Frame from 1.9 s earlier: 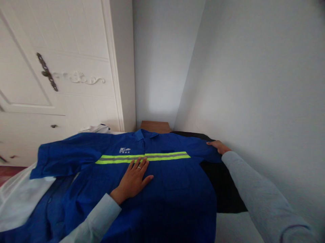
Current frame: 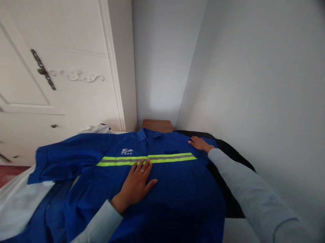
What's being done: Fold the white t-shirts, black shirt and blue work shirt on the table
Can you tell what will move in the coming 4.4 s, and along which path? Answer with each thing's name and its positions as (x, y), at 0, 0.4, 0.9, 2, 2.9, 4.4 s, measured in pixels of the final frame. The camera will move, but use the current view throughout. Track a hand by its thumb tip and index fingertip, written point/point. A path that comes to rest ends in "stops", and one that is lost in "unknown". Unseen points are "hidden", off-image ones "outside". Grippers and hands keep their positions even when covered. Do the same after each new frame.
left hand: (155, 181)/(153, 164) (156, 182)/(153, 164) (156, 182)/(153, 164) (137, 197)/(138, 174) (136, 143)/(130, 138) unknown
right hand: (188, 142)/(189, 138) (183, 138)/(186, 134) (148, 144)/(152, 137) (150, 146)/(155, 139) stops

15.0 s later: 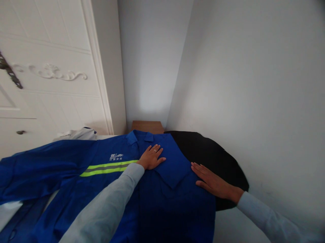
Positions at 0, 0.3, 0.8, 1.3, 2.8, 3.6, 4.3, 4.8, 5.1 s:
left hand: (166, 158)/(163, 149) (166, 158)/(163, 149) (166, 158)/(163, 149) (166, 158)/(163, 149) (38, 144)/(34, 145) (81, 183)/(80, 164) (55, 194)/(61, 184) (74, 191)/(82, 180) (74, 195)/(79, 184)

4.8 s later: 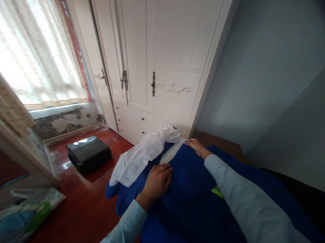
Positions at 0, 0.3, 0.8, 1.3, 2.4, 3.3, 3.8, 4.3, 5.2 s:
blue work shirt with reflective stripe: (213, 209) (211, 208) (210, 210) (211, 209) (211, 209) (210, 210) (210, 213) (209, 208) (213, 218)
left hand: (171, 174)/(175, 169) (169, 177)/(171, 170) (171, 180)/(172, 170) (169, 164)/(168, 166) (180, 179)/(178, 164) (177, 208)/(175, 182) (174, 186)/(168, 169) (174, 173)/(173, 160) (171, 168)/(169, 160)
right hand: (184, 143)/(186, 142) (184, 142)/(185, 140) (175, 163)/(169, 160) unknown

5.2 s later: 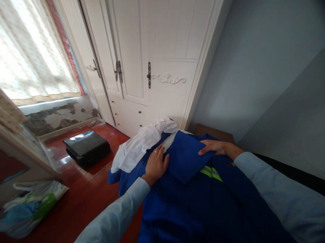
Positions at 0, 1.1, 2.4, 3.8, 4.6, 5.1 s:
left hand: (168, 155)/(166, 148) (171, 165)/(175, 160) (170, 182)/(160, 164) (199, 165)/(193, 152) (197, 164)/(197, 162) (147, 185)/(139, 180)
right hand: (200, 156)/(193, 150) (175, 146)/(175, 140) (176, 143)/(177, 137) (236, 177)/(239, 167) outside outside

